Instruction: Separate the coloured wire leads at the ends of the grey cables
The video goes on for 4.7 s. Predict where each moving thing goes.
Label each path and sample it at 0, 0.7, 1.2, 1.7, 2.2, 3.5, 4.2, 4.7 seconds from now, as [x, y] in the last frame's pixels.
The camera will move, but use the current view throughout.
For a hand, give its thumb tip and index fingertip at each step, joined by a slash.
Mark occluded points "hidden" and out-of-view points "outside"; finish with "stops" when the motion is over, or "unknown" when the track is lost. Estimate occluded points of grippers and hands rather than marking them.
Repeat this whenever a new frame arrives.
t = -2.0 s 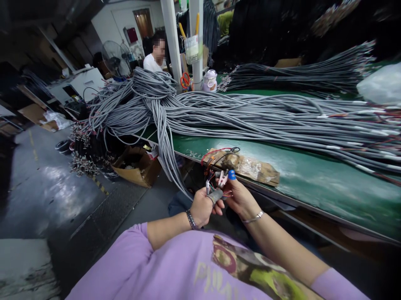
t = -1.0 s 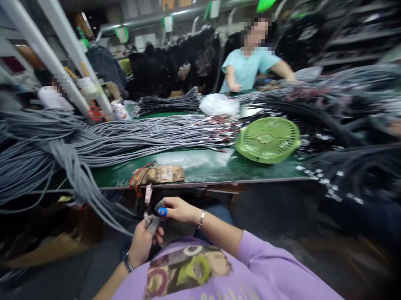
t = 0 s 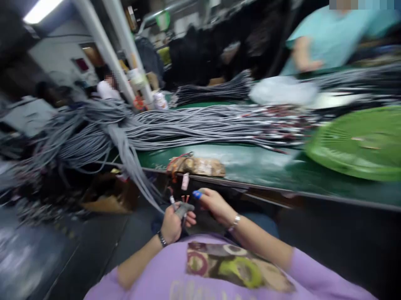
grey cable with coloured wire leads: [173, 203] [181, 213] [181, 208] [171, 208] [177, 210] [177, 210] [174, 210] [174, 209]
left hand: [189, 206]/[190, 209] [192, 212]/[192, 218] [192, 208]/[193, 213] [182, 201]/[186, 207] [189, 207]/[190, 215] [188, 207]/[189, 216] [185, 206]/[186, 214] [184, 206]/[185, 213]
right hand: [191, 195]/[198, 202] [180, 208]/[186, 209] [184, 203]/[190, 206] [191, 196]/[194, 200] [184, 204]/[189, 206] [184, 204]/[186, 208] [183, 203]/[189, 207] [186, 200]/[187, 202]

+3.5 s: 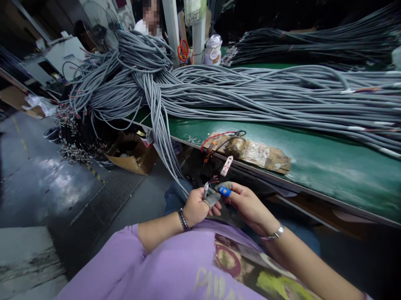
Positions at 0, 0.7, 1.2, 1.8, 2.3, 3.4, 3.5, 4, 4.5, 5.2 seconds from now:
grey cable with coloured wire leads: [206, 192] [203, 190] [202, 189] [201, 187] [205, 176] [207, 181] [207, 180] [209, 184] [203, 177] [207, 179]
left hand: [222, 194]/[218, 202] [219, 191]/[214, 198] [218, 190]/[213, 197] [218, 188]/[213, 195] [227, 180]/[222, 190] [229, 185]/[223, 193] [227, 183]/[222, 192] [225, 186]/[218, 195] [222, 180]/[218, 188] [226, 181]/[222, 190]
right hand: [219, 189]/[218, 193] [218, 187]/[221, 194] [223, 185]/[221, 187] [225, 183]/[225, 189] [230, 165]/[227, 174] [230, 161]/[222, 169] [228, 163]/[221, 172] [219, 181]/[221, 176] [233, 158]/[223, 168] [236, 155]/[222, 165]

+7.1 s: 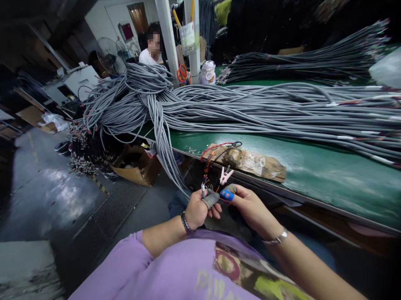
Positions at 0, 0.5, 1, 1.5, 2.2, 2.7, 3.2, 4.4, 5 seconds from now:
left hand: [219, 192]/[216, 202] [224, 186]/[223, 196] [223, 190]/[222, 199] [220, 184]/[219, 194] [221, 186]/[222, 193] [220, 192]/[218, 200] [224, 197]/[221, 203] [218, 195]/[218, 203] [218, 192]/[216, 200]
right hand: [223, 192]/[225, 197] [233, 165]/[222, 176] [237, 165]/[222, 175] [228, 168]/[223, 176] [229, 167]/[221, 173] [226, 181]/[224, 191] [226, 190]/[224, 193] [220, 190]/[219, 193] [217, 189]/[219, 195]

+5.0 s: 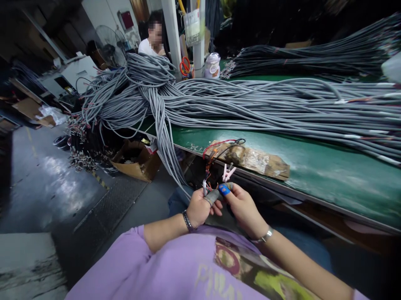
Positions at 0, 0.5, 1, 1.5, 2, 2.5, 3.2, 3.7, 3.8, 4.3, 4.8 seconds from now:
left hand: [220, 189]/[217, 197] [218, 187]/[219, 197] [224, 182]/[224, 192] [226, 186]/[225, 195] [224, 184]/[224, 192] [225, 182]/[225, 191] [218, 181]/[217, 187] [216, 188]/[218, 190] [216, 189]/[218, 190] [219, 189]/[218, 191] [219, 193]/[220, 202]
right hand: [219, 186]/[221, 192] [236, 176]/[232, 187] unknown

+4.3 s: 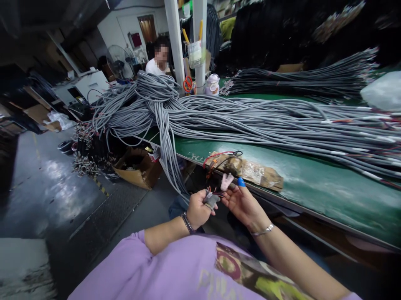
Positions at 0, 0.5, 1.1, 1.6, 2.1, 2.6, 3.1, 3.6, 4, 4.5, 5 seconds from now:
grey cable with coloured wire leads: [207, 196] [207, 201] [213, 208] [216, 213] [213, 208] [212, 208] [212, 209] [211, 207] [210, 205] [210, 205] [206, 202]
left hand: [218, 197]/[217, 200] [218, 202]/[219, 210] [231, 217]/[224, 214] [236, 223]/[227, 223] [226, 209]/[221, 216] [225, 211]/[222, 219] [227, 213]/[222, 220] [225, 212]/[219, 217] [221, 206]/[218, 211] [223, 206]/[218, 213] [218, 202]/[212, 210]
right hand: [235, 178]/[226, 184] [231, 201]/[229, 198] [226, 213]/[229, 214] [224, 211]/[228, 213] [226, 205]/[225, 206] [223, 205]/[225, 208] [223, 205]/[225, 210] [224, 208]/[224, 207] [225, 208]/[228, 211] [222, 203]/[223, 206] [234, 196]/[232, 203]

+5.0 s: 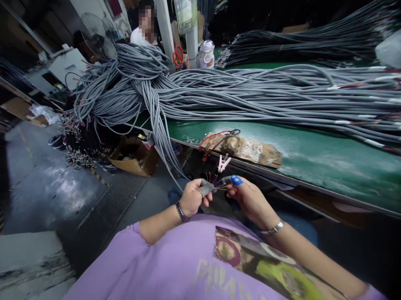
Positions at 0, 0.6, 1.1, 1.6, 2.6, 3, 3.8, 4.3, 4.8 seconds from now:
left hand: [215, 184]/[210, 192] [222, 182]/[220, 188] [218, 182]/[218, 186] [218, 179]/[219, 185] [221, 184]/[216, 190] [222, 180]/[218, 188] [220, 181]/[215, 189] [222, 177]/[218, 185] [222, 177]/[220, 185]
right hand: [231, 177]/[229, 183] [228, 154]/[219, 165] [228, 153]/[222, 164] [227, 157]/[224, 166] [230, 155]/[219, 165] [227, 154]/[218, 164] [225, 158]/[220, 163] [226, 155]/[222, 166] [226, 153]/[219, 162]

